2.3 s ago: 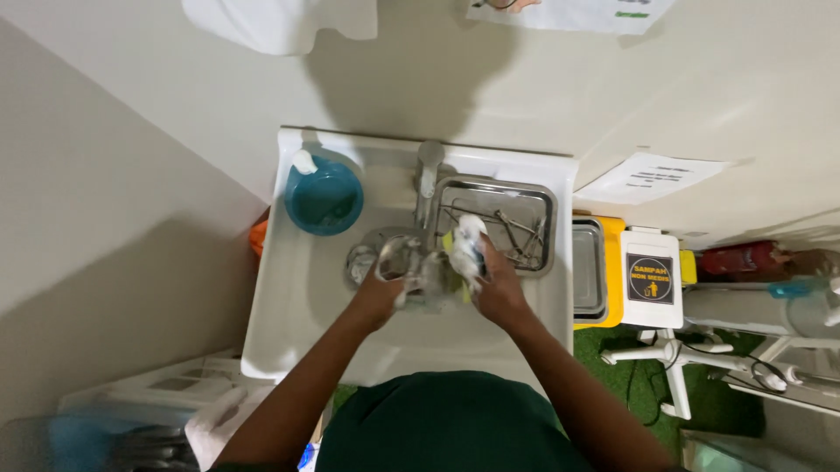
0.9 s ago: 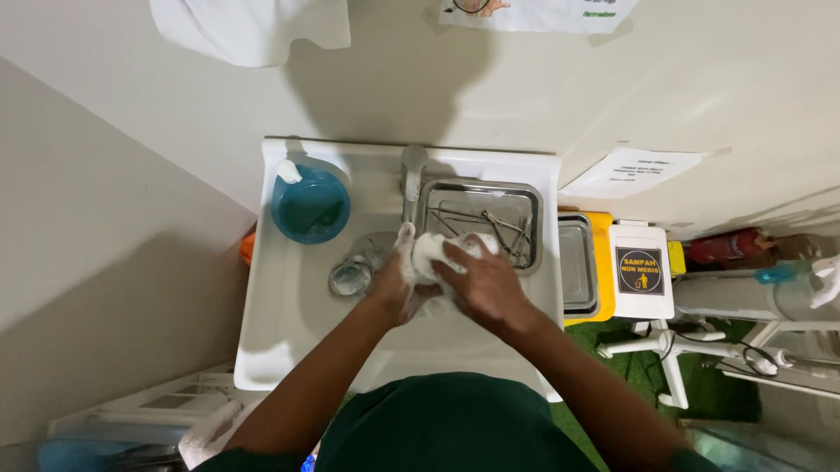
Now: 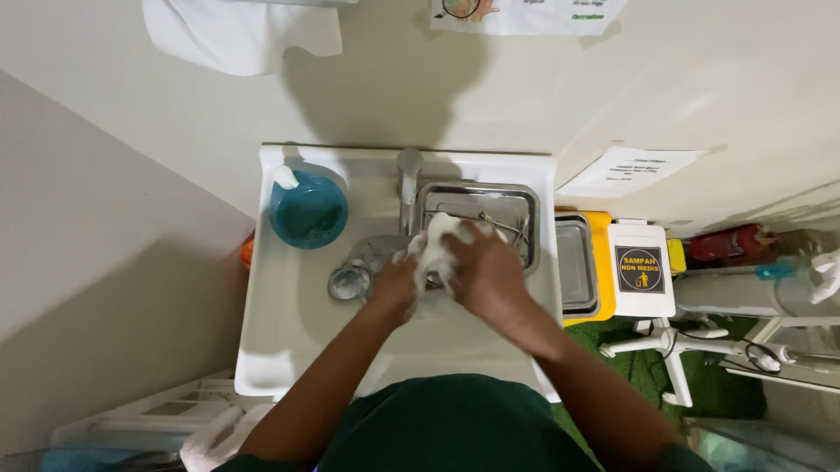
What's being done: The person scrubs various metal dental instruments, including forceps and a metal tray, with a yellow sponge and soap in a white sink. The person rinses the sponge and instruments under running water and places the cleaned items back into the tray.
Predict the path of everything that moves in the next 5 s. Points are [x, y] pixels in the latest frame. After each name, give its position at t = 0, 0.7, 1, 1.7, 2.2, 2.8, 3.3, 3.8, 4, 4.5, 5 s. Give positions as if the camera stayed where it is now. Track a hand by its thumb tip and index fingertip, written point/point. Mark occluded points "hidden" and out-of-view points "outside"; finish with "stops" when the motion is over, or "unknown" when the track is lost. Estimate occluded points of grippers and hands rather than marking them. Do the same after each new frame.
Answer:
yellow sponge: [441, 244] [422, 253] [409, 274] [487, 286] [528, 284] [542, 278] [538, 273] [516, 211] [505, 238] [546, 207] [533, 204]
metal dental forceps: [500, 226] [500, 226] [500, 226] [500, 226] [499, 218] [499, 209] [516, 204] [493, 206] [477, 186] [490, 185] [480, 186]
left hand: [412, 236]/[436, 244] [397, 219]/[430, 214] [404, 259]/[412, 242] [372, 298]/[361, 268] [485, 242]/[498, 226] [462, 221]/[467, 201] [490, 219]/[494, 209] [483, 205]/[486, 197] [460, 184]/[468, 179] [454, 176]/[457, 169] [445, 176]/[451, 165]
right hand: [453, 266]/[446, 239] [435, 296]/[443, 254] [421, 304]/[422, 273] [497, 315]/[500, 279] [531, 295]/[535, 279] [544, 283]/[548, 273] [545, 270]/[548, 263] [507, 255]/[518, 212] [508, 282]/[497, 239] [535, 270]/[534, 226] [523, 260]/[517, 221]

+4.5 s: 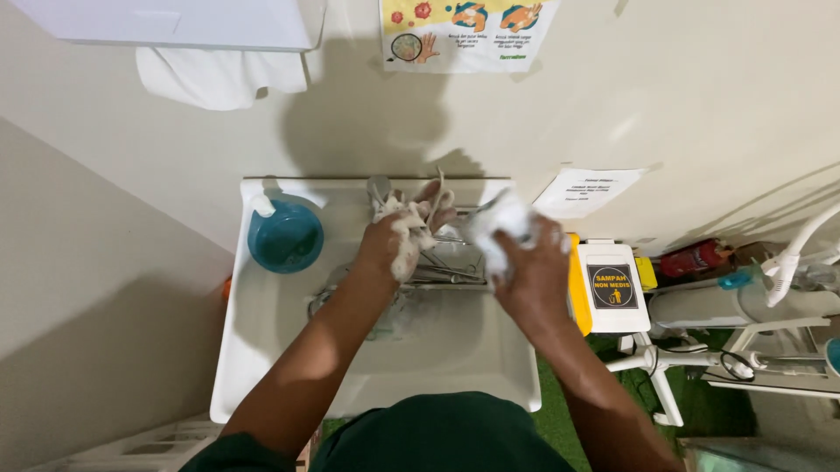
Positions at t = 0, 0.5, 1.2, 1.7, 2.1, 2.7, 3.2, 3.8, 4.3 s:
yellow sponge: [499, 226] [485, 223] [471, 227] [501, 220] [483, 215] [463, 254] [500, 227] [452, 244] [483, 224]
metal dental forceps: [432, 205] [429, 208] [421, 198] [424, 217] [437, 243] [448, 231] [444, 229] [427, 236] [440, 227]
left hand: [414, 203]/[418, 197] [408, 204]/[414, 193] [427, 211]/[451, 199] [433, 240]/[443, 214] [449, 261]/[450, 234] [446, 270]/[433, 222] [441, 270]/[439, 224] [437, 268]/[429, 223] [445, 264]/[444, 217]
right hand: [495, 285]/[490, 243] [482, 275]/[472, 239] [475, 279]/[475, 232] [508, 259]/[514, 212] [486, 257]/[490, 213] [466, 283]/[459, 242] [518, 229]/[507, 208] [454, 282]/[449, 240] [497, 218]/[491, 198]

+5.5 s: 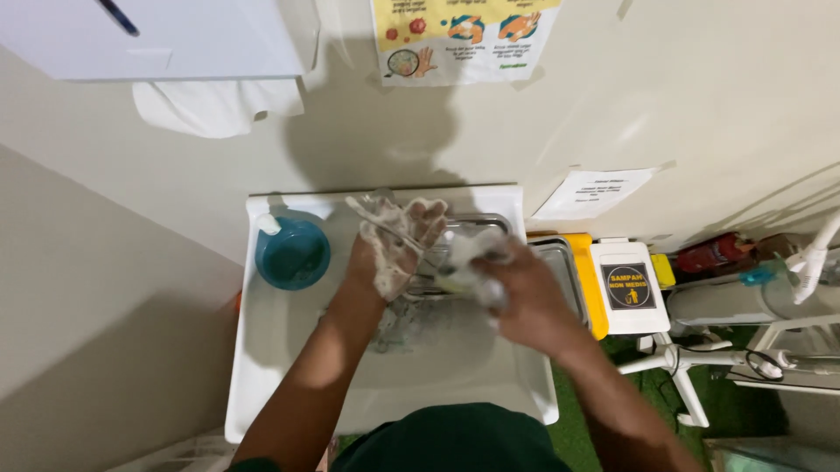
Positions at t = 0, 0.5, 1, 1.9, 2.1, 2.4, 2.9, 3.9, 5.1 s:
yellow sponge: [471, 265] [463, 242] [463, 273] [506, 266] [522, 266] [531, 278] [532, 283] [507, 264] [483, 229]
metal dental forceps: [395, 233] [424, 232] [394, 233] [344, 306] stops
metal dental tweezers: hidden hidden hidden [439, 266] [439, 266] [450, 265] [467, 265] [457, 230] [451, 244]
left hand: [419, 225]/[430, 222] [444, 254]/[442, 235] [401, 266]/[413, 260] [363, 320]/[350, 307] [418, 297]/[418, 278] [440, 276]/[450, 254] [451, 265]/[453, 257] [453, 264]/[461, 257] [455, 263]/[464, 260]
right hand: [485, 311]/[467, 263] [468, 291]/[454, 250] [476, 292]/[471, 261] [513, 274]/[505, 257] [540, 268]/[548, 252] [548, 281]/[554, 269] [546, 288]/[550, 274] [513, 274]/[516, 254] [495, 276]/[484, 253]

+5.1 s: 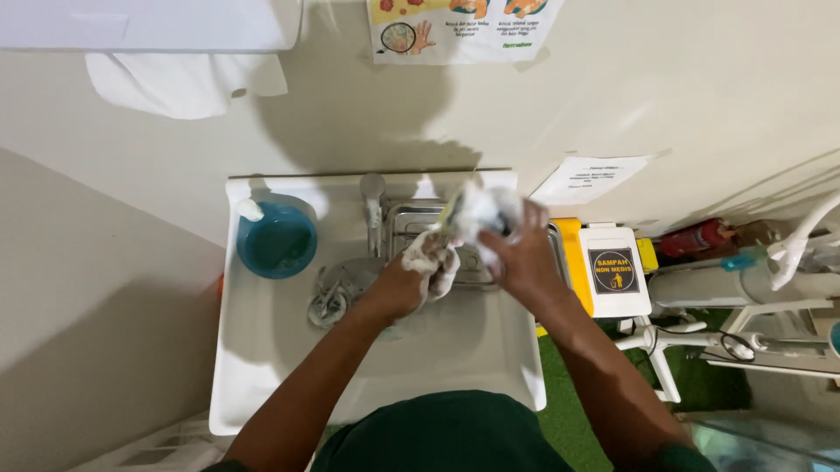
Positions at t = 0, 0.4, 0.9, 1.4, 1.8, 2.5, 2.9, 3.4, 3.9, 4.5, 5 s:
yellow sponge: [476, 216] [503, 224] [473, 261] [500, 241] [524, 193] [550, 219] [591, 199] [496, 234] [515, 208] [473, 221] [518, 182]
metal dental tweezers: [442, 235] [440, 239] [409, 198] [437, 193] [467, 235] [468, 242] [432, 245] [413, 232] [429, 218] [436, 250] [449, 225]
thin metal dental probe: hidden hidden hidden hidden hidden [493, 231] [503, 236] [469, 251] [463, 257] stops
left hand: [446, 253]/[456, 250] [437, 245]/[452, 242] [408, 198]/[423, 197] [426, 211]/[439, 208] [463, 238]/[469, 250] [467, 252]/[469, 258] [440, 241]/[459, 241] [425, 238]/[430, 223] [424, 232]/[444, 228] [434, 251]/[446, 245] [425, 280]/[430, 251]
right hand: [488, 265]/[477, 242] [515, 243]/[527, 191] [485, 300]/[464, 258] [503, 266]/[508, 225] [521, 251]/[520, 215] [543, 224]/[525, 180] [578, 192]/[578, 174] [488, 252]/[484, 229] [516, 195]/[526, 185] [480, 271]/[468, 246] [501, 225]/[500, 197]

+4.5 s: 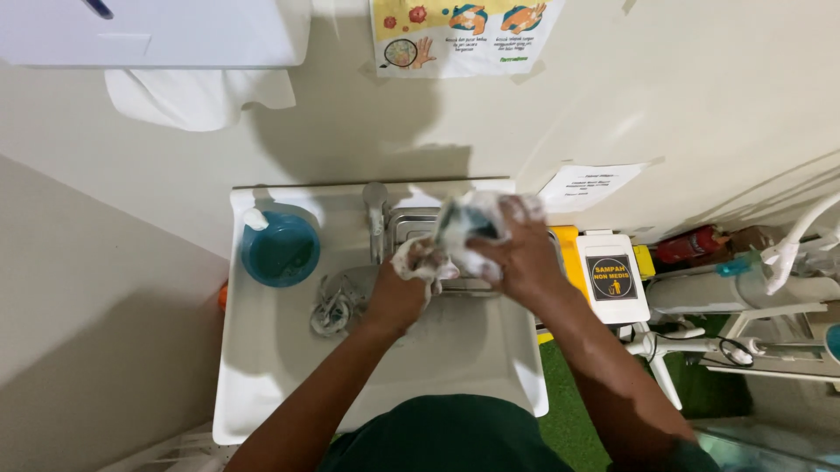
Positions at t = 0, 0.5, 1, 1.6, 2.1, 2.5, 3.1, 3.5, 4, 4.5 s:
yellow sponge: [470, 228] [512, 190] [519, 198] [479, 199] [446, 240] [460, 260] [480, 230] [525, 177] [480, 209] [476, 207]
metal dental tweezers: [434, 256] [445, 232] [443, 224] [447, 242] [408, 215] [379, 215] [432, 231] [450, 235] [444, 255] [431, 262]
left hand: [432, 258]/[444, 252] [424, 286]/[428, 258] [432, 266]/[439, 240] [449, 263]/[455, 239] [405, 222]/[420, 212] [379, 207]/[391, 200] [435, 257]/[443, 243] [441, 271]/[458, 253] [444, 264]/[456, 264] [430, 290]/[439, 269]
right hand: [478, 276]/[465, 252] [497, 232]/[495, 205] [511, 229]/[521, 194] [485, 249]/[471, 218] [448, 288]/[441, 250] [462, 310]/[453, 263] [482, 265]/[484, 226] [516, 228]/[515, 205] [495, 248]/[495, 229] [477, 256]/[472, 240]

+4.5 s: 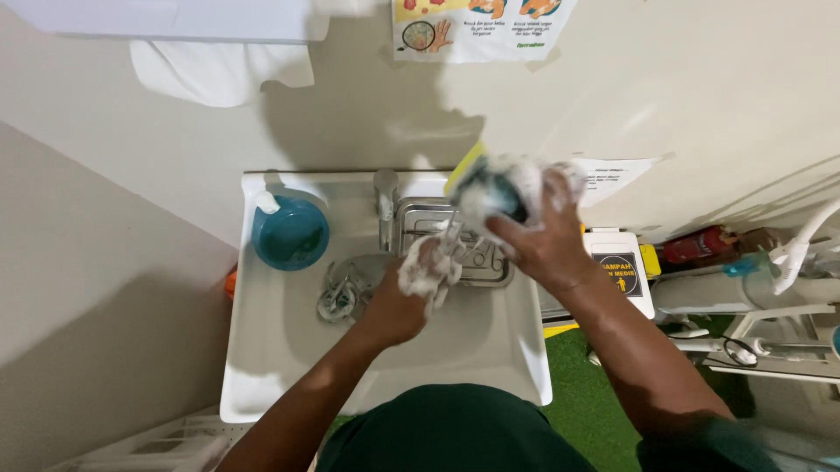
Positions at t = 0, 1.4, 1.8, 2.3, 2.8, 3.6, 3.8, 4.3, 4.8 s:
yellow sponge: [491, 191] [436, 259] [505, 225] [484, 281] [516, 262] [538, 281] [535, 277] [535, 281] [514, 242]
metal dental tweezers: [449, 239] [423, 304] [434, 286] [337, 248] [334, 289] stops
bunch of slim metal dental instruments: hidden hidden hidden [450, 236] [450, 236] [450, 236] [459, 231] [460, 220] [469, 210]
left hand: [443, 272]/[453, 251] [421, 286]/[428, 269] [430, 256]/[442, 240] [332, 226]/[348, 231] [351, 297]/[346, 285] [439, 245]/[442, 236] [437, 246]/[442, 234] [440, 238]/[439, 233] [472, 246]/[476, 234]
right hand: [490, 241]/[485, 224] [453, 319]/[437, 276] [512, 251]/[500, 218] [480, 294]/[477, 268] [527, 258]/[522, 255] [555, 287]/[552, 286] [547, 277]/[545, 272] [551, 284]/[547, 276] [512, 242]/[507, 236]

